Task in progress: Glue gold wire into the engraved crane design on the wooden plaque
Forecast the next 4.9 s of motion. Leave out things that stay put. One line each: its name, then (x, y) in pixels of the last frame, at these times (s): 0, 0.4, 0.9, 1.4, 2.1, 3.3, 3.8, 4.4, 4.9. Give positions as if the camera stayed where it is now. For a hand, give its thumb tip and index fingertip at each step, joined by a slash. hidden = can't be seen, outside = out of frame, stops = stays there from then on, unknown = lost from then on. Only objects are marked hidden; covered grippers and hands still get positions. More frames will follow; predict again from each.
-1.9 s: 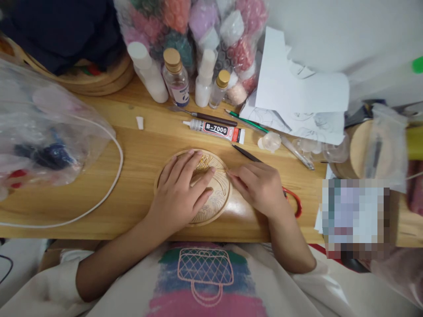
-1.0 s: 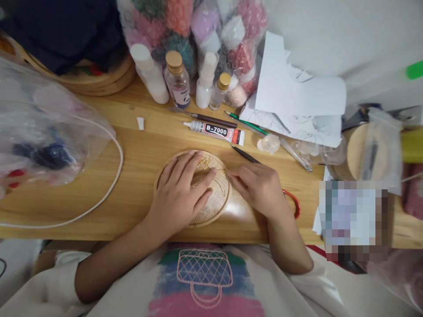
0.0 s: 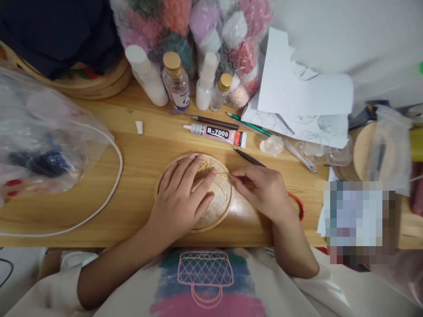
red-handled scissors: (297, 203) (297, 203) (297, 203) (297, 203) (297, 203) (310, 235) (312, 234) (285, 205) (266, 197)
thin gold wire piece: (223, 174) (222, 174) (224, 174) (230, 174) (232, 175) (294, 172) (308, 183) (267, 164) (240, 164)
left hand: (210, 192)/(215, 172) (209, 191)/(210, 170) (214, 176)/(215, 173) (225, 171)/(224, 173) (226, 172)/(225, 174) (314, 178)/(280, 159) (314, 178)/(298, 185) (273, 163)/(258, 160) (243, 168)/(245, 159)
right hand: (233, 177)/(233, 180) (233, 176)/(233, 181) (233, 177)/(232, 181) (233, 176)/(234, 182) (240, 174)/(237, 177) (282, 238)/(290, 224) (284, 238)/(294, 229) (264, 204)/(278, 208) (249, 202)/(264, 202)

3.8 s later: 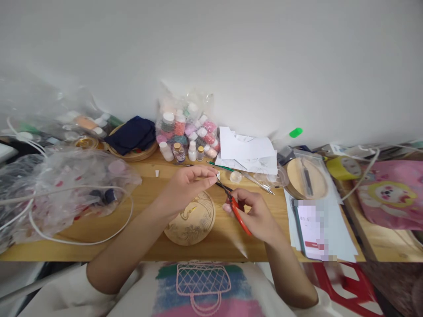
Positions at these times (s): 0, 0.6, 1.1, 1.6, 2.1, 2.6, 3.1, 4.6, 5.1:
red-handled scissors: (235, 207) (230, 201) (223, 200) (222, 199) (238, 207) (259, 211) stops
thin gold wire piece: (217, 180) (216, 180) (207, 184) (206, 185) hidden hidden hidden hidden hidden
left hand: (216, 178)/(217, 182) (215, 179)/(214, 180) (207, 184)/(211, 182) (207, 185)/(210, 182) (181, 178)/(183, 173) (169, 178)/(174, 173) (167, 176)/(175, 172) (168, 177)/(174, 175) (177, 190)/(181, 181)
right hand: (220, 207)/(234, 211) (217, 199)/(233, 208) (211, 200)/(227, 207) (211, 198)/(225, 207) (229, 203)/(243, 214) (257, 210)/(261, 219) (258, 212)/(261, 217) stops

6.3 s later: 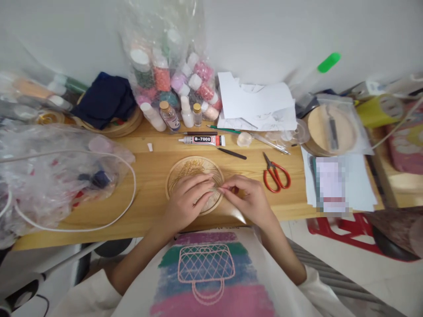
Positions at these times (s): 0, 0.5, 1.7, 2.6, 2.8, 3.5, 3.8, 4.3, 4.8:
thin gold wire piece: (217, 187) (214, 185) (214, 188) (209, 166) stops
left hand: (210, 191)/(216, 185) (207, 187)/(210, 189) (210, 187)/(212, 189) (201, 188)/(201, 167) (201, 187)/(202, 168) (200, 185)/(202, 167) (200, 184)/(200, 167) (201, 186)/(203, 169) (200, 186)/(203, 170)
right hand: (221, 189)/(220, 192) (220, 188)/(217, 185) (217, 188)/(217, 190) (214, 168)/(211, 168) (214, 170)/(210, 168) (215, 168)/(211, 169) stops

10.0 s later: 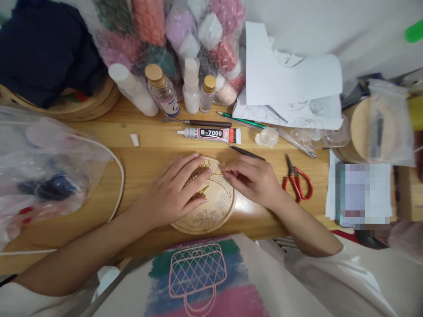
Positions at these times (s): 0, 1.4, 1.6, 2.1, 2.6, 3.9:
left hand: (204, 194)/(208, 173) (204, 195)/(212, 176) (204, 194)/(210, 176) (204, 194)/(210, 176) (203, 195)/(207, 167) (210, 200)/(215, 172)
right hand: (226, 173)/(222, 172) (225, 173)/(218, 170) (225, 172)/(220, 172) (225, 171)/(223, 171) (226, 164)/(223, 167) (226, 166)/(223, 165)

